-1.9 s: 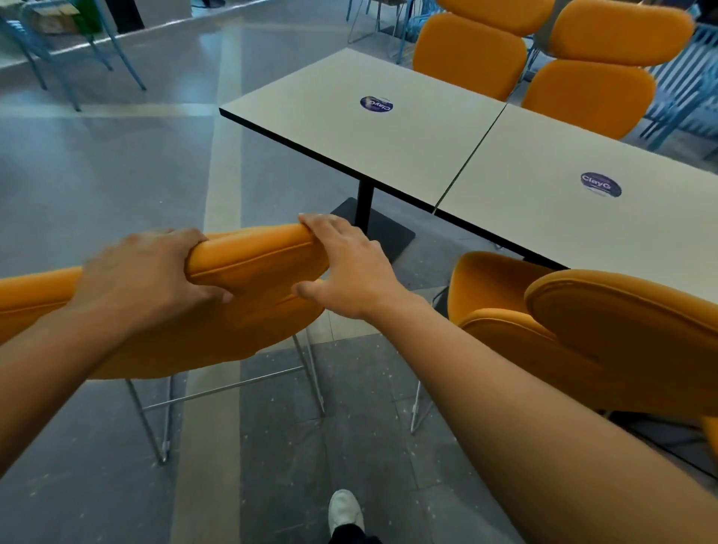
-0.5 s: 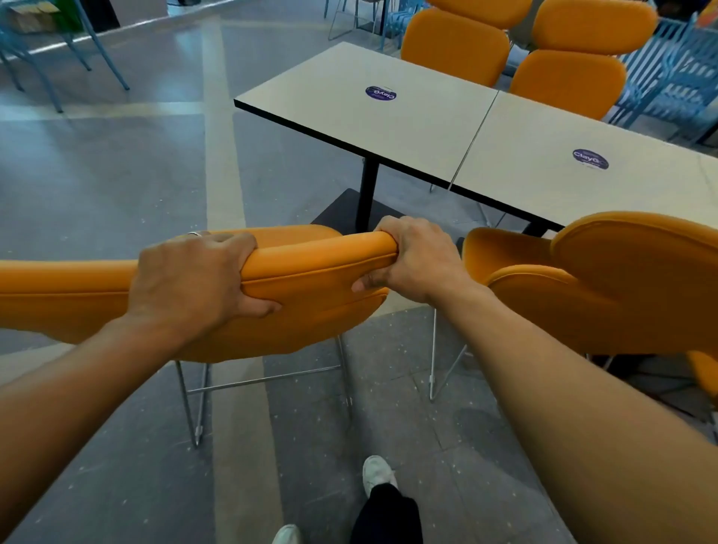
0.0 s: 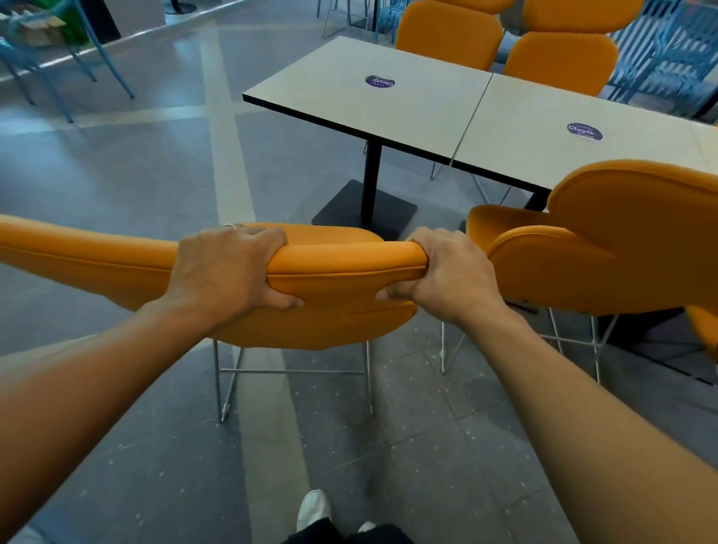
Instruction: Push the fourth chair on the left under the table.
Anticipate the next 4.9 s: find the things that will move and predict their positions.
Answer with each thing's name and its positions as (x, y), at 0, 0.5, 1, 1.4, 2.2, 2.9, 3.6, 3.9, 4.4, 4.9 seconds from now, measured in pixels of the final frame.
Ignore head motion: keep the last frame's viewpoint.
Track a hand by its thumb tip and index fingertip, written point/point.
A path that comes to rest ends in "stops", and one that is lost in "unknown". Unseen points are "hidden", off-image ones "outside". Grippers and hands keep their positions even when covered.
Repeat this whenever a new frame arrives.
orange padded high-back chair: (286, 303) (299, 323) (266, 325) (243, 309) (231, 262) (238, 199) (262, 161) (248, 158) (215, 146) (195, 128)
left hand: (313, 300)/(284, 251) (269, 310)/(240, 245) (172, 314)/(138, 232) (181, 295)/(141, 243) (194, 243)/(162, 201) (223, 175)/(203, 139) (238, 149)/(221, 119) (215, 138)/(213, 112) (186, 130)/(185, 113) (176, 110)/(178, 93)
right hand: (374, 289)/(403, 260) (374, 304)/(405, 263) (305, 304)/(336, 231) (287, 293)/(335, 252) (285, 246)/(333, 220) (292, 178)/(334, 164) (307, 153)/(344, 143) (302, 151)/(339, 140) (218, 133)/(267, 127) (206, 111)/(250, 114)

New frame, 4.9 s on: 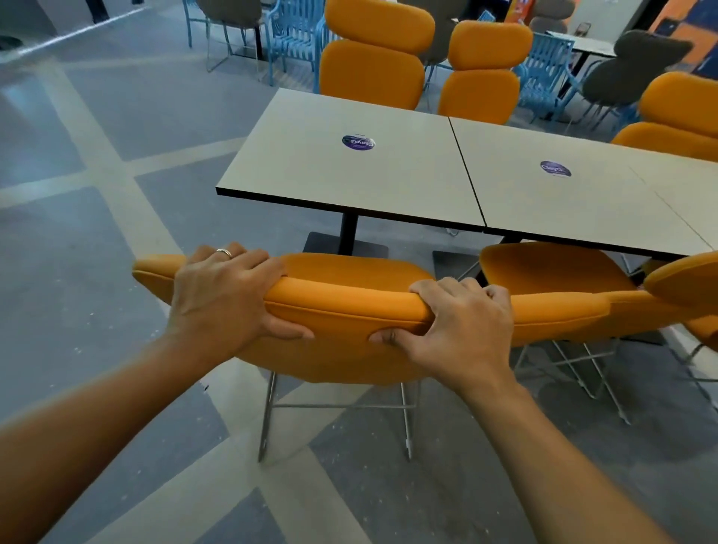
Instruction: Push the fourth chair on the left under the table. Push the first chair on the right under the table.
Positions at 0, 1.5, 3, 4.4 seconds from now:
orange padded high-back chair: (348, 342) (375, 264) (379, 237) (222, 179)
left hand: (317, 327)/(276, 282) (382, 238)/(341, 211) (370, 178)/(350, 177) (106, 120)/(110, 123)
right hand: (377, 323)/(412, 297) (419, 234)/(437, 212) (414, 186)/(420, 190) (157, 119)/(168, 125)

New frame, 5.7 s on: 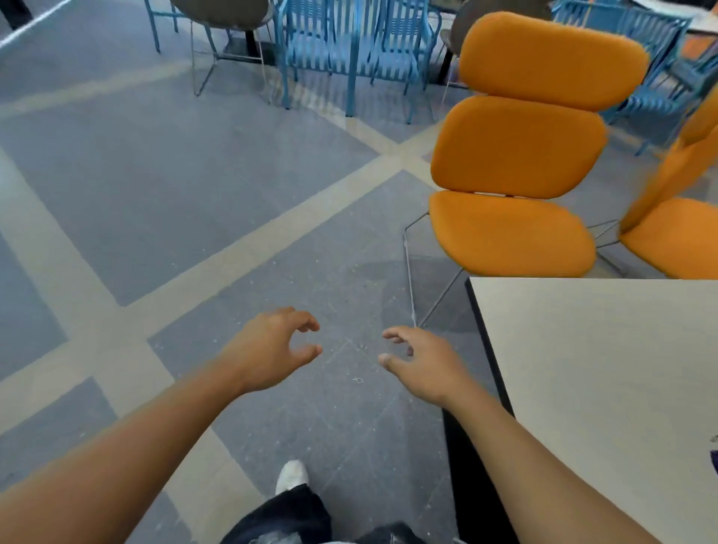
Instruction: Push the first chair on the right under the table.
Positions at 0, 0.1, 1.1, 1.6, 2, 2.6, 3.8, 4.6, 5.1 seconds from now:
orange padded high-back chair: (518, 157) (518, 157) (518, 157) (518, 157) (518, 157) (518, 157) (500, 158) (502, 161) (513, 155)
left hand: (321, 346)/(317, 329) (309, 310)/(308, 294) (364, 125)/(366, 122) (380, 68)/(384, 69) (399, 39)/(405, 41) (468, 19)/(476, 21) (532, 20)/(552, 21) (557, 33)/(583, 31) (574, 13)/(590, 25)
right hand: (382, 354)/(382, 333) (368, 321)/(371, 301) (389, 146)/(397, 143) (419, 92)/(435, 93) (469, 41)/(487, 51) (530, 6)/(551, 19) (539, 26)/(568, 24) (542, 28)/(567, 29) (551, 8)/(545, 34)

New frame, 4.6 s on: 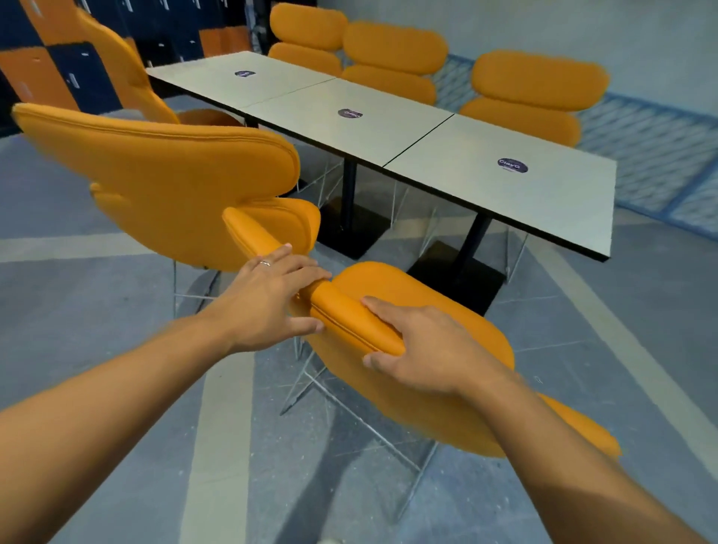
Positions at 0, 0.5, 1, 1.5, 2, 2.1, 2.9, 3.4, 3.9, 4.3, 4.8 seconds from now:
orange padded high-back chair: (398, 365) (386, 353) (385, 358) (399, 353) (421, 328) (425, 324) (446, 298) (440, 294) (437, 297) (426, 280) (435, 277)
left hand: (326, 325)/(332, 267) (328, 283)/(340, 250) (344, 263)/(324, 287) (370, 255)/(348, 271) (426, 278)/(407, 248) (434, 271)/(413, 243) (485, 239)/(454, 217) (471, 234)/(443, 216) (453, 240)/(434, 213) (433, 216)/(416, 195) (450, 212)/(428, 192)
right hand: (360, 354)/(361, 287) (366, 330)/(403, 321) (414, 314)/(437, 359) (455, 299)/(467, 334) (456, 286)/(505, 288) (464, 279)/(511, 281) (512, 240)/(549, 246) (498, 236)/(533, 244) (495, 245)/(537, 243) (468, 221)/(510, 227) (484, 217)/(524, 220)

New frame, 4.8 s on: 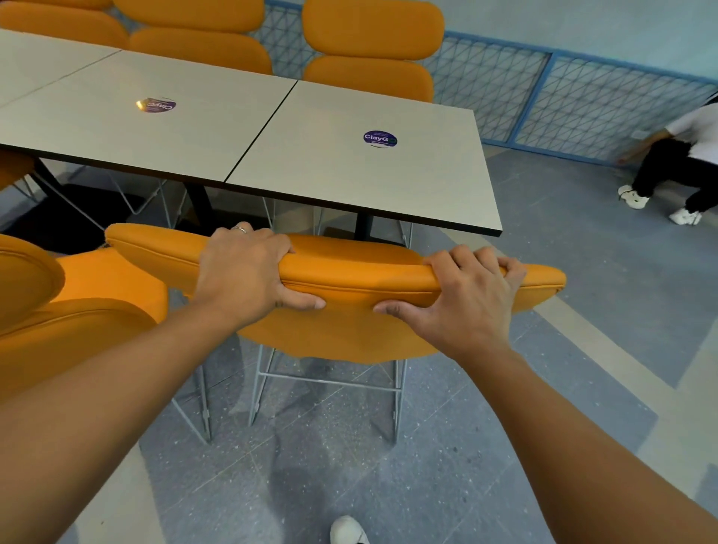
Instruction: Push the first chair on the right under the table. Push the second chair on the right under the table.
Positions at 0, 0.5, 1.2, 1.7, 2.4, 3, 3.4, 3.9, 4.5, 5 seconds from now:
orange padded high-back chair: (337, 317) (360, 296) (373, 271) (375, 271) (375, 263) stops
orange padded high-back chair: (62, 320) (62, 320) (62, 320) (62, 320) (62, 320) (62, 320) (62, 320) outside (27, 347) (26, 349)
left hand: (327, 303)/(285, 260) (379, 265)/(333, 233) (411, 221)/(367, 198) (403, 220)/(379, 185) (235, 295)/(221, 267) outside outside outside outside outside
right hand: (380, 299)/(429, 272) (425, 255)/(462, 233) (451, 213)/(478, 199) (452, 216)/(475, 201) (295, 304)/(293, 287) outside/(10, 429) outside outside outside outside

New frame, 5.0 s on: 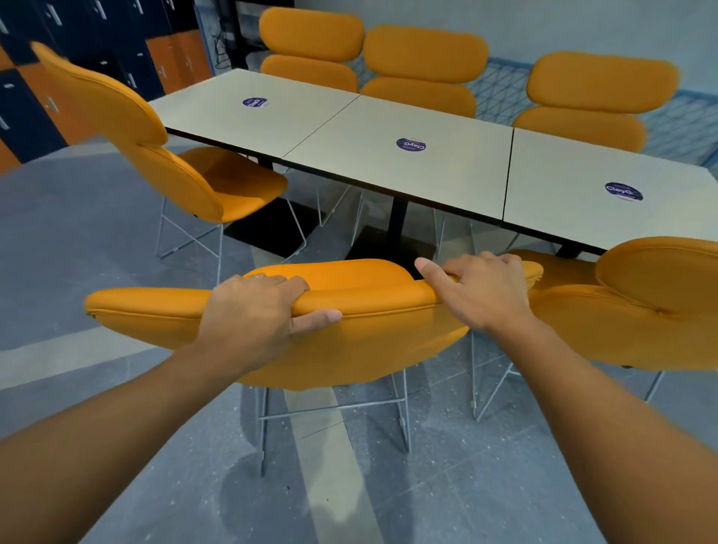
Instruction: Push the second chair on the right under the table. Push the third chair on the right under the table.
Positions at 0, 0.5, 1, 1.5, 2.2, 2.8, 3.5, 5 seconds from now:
orange padded high-back chair: (331, 337) (323, 341) (296, 346) (297, 318) (333, 268) (373, 225) (397, 197) (346, 168)
left hand: (335, 313)/(303, 292) (317, 304)/(290, 296) (232, 292)/(226, 292) (249, 253)/(250, 253) (321, 203)/(312, 210) (384, 164)/(361, 178) (413, 142)/(387, 157) (260, 129)/(261, 127)
right hand: (424, 259)/(444, 297) (412, 262)/(437, 299) (353, 292)/(385, 340) (375, 255)/(393, 302) (423, 210)/(431, 245) (463, 171)/(467, 196) (480, 150)/(481, 173) (320, 116)/(318, 125)

